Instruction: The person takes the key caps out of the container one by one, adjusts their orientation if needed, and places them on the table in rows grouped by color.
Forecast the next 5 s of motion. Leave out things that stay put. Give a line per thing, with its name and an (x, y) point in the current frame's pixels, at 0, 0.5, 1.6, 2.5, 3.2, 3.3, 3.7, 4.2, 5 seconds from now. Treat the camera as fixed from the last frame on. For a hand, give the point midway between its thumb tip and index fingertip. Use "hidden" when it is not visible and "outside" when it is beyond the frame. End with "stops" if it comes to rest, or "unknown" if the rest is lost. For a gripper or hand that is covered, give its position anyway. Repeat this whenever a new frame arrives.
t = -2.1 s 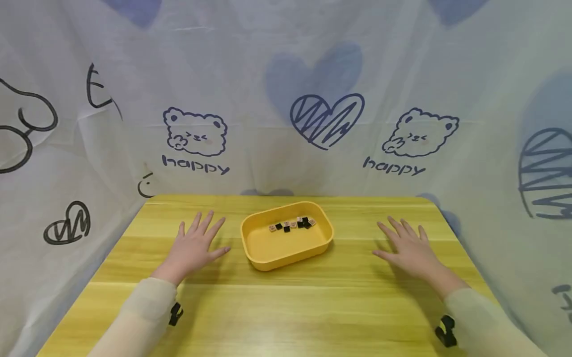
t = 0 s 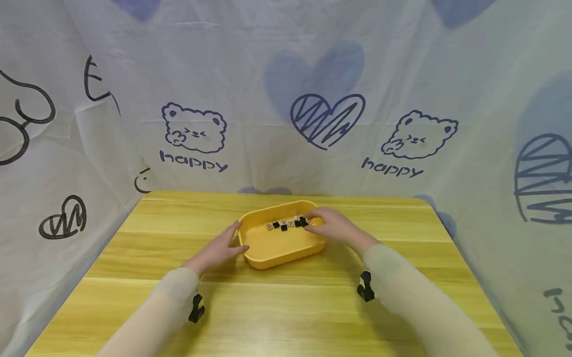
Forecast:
black key cap: (284, 227) (284, 227) (284, 227) (287, 229) (291, 231) (290, 232) (296, 233) (301, 240) (302, 265)
right hand: (302, 220) (291, 221) (282, 225) (287, 230) (288, 230) (288, 232) (292, 233) (297, 239) (299, 263)

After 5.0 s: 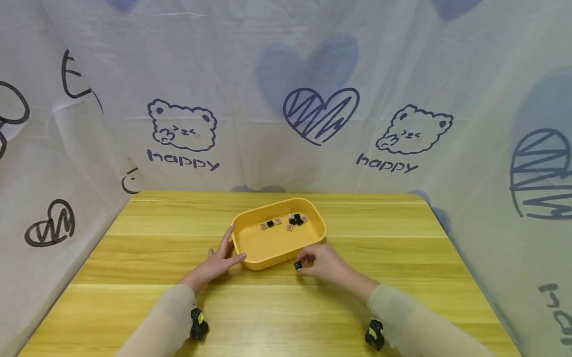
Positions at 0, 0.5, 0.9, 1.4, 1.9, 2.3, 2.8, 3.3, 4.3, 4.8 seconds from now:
black key cap: (298, 265) (299, 274) (303, 274) stops
right hand: (294, 263) (295, 272) (299, 272) (300, 273) (302, 269) (304, 251) (300, 228) (295, 222) stops

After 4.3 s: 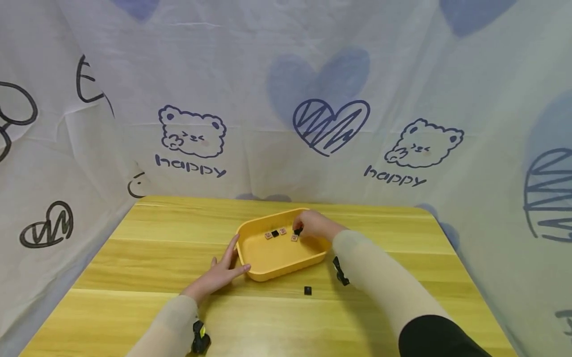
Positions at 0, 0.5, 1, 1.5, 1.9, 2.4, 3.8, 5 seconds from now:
black key cap: (297, 232) (300, 233) (302, 236) (305, 237) (305, 239) (314, 246) (319, 285) (318, 288)
right hand: (294, 230) (296, 232) (299, 234) (301, 234) (302, 236) (309, 245) (316, 281) (315, 285)

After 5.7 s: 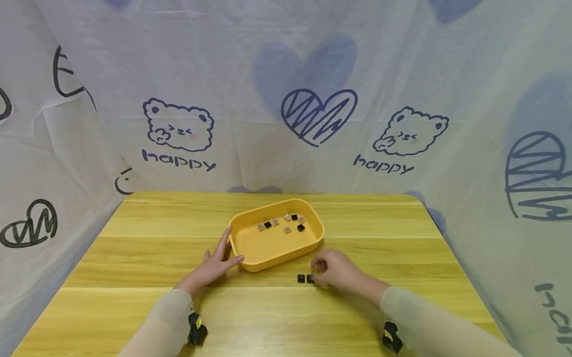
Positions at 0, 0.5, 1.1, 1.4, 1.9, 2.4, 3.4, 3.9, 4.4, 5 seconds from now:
black key cap: (300, 228) (300, 228) (300, 228) (300, 228) (300, 229) (299, 229) (302, 227) (303, 232) (309, 244) (318, 256)
right hand: (309, 268) (307, 244) (300, 228) (297, 226) (297, 225) (298, 225) (300, 227) (300, 230) (305, 242) (316, 253)

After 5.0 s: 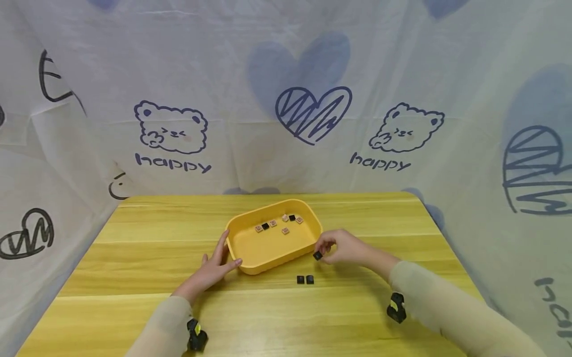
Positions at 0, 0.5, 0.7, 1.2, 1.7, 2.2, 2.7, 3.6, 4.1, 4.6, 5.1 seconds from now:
black key cap: (317, 256) (320, 270) (321, 273) (320, 279) stops
right hand: (315, 253) (318, 267) (318, 270) (318, 275) (317, 275) (318, 272) (309, 245) (281, 230) (272, 228) (266, 228) (267, 233)

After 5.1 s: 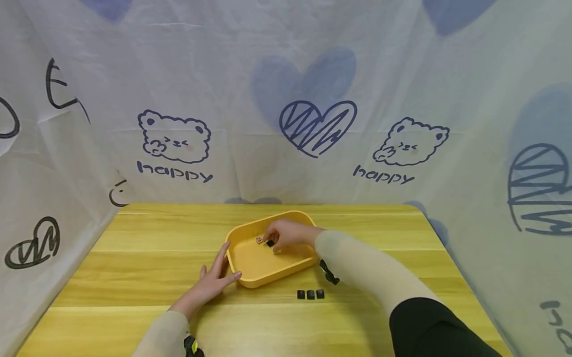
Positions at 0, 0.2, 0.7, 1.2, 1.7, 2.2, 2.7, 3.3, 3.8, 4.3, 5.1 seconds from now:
black key cap: (270, 243) (272, 246) (279, 253) (287, 251) (297, 247) (309, 251) (321, 263) (331, 275) (332, 289) stops
right hand: (268, 243) (270, 245) (276, 251) (284, 247) (292, 245) (305, 249) (318, 260) (327, 272) (327, 283) stops

